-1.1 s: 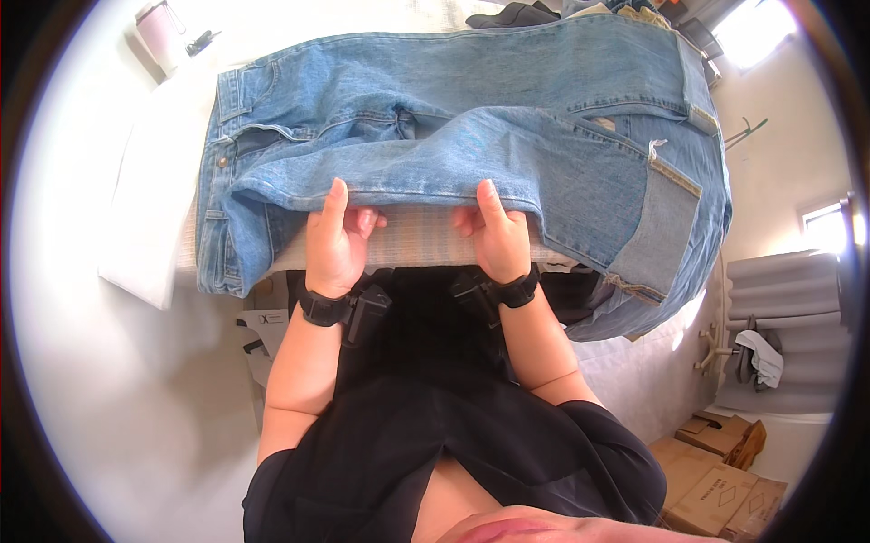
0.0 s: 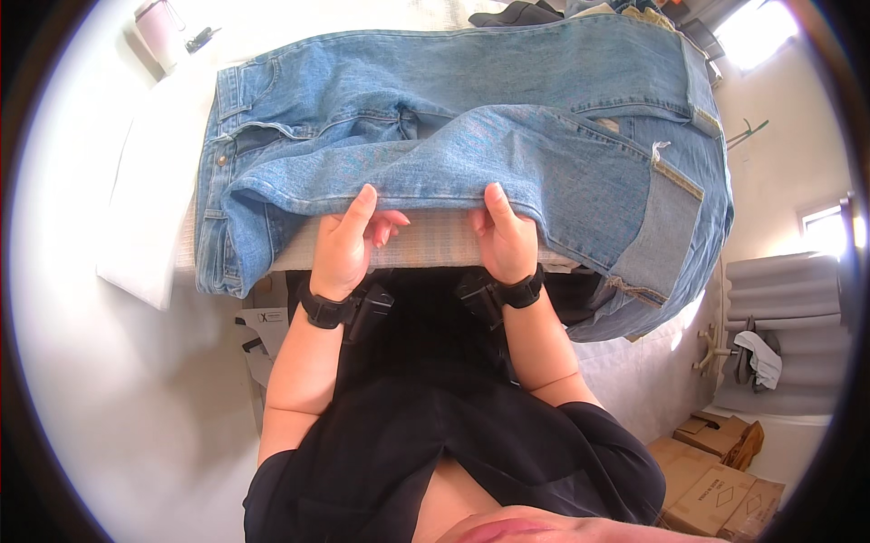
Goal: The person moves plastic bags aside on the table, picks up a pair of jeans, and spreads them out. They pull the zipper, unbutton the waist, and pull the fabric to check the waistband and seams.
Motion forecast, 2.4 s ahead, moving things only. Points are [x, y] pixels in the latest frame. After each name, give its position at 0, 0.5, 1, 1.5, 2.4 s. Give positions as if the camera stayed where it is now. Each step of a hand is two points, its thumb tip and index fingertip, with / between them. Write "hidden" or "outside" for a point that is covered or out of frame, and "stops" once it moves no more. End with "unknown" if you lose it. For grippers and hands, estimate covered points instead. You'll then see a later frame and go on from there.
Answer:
left hand: [370, 182]/[394, 213] [404, 176]/[422, 205] [386, 167]/[422, 181] [323, 178]/[353, 166] [380, 180]/[408, 200]
right hand: [497, 181]/[489, 186] [489, 182]/[482, 196] [501, 173]/[486, 183] [514, 169]/[501, 190] [525, 170]/[497, 198]

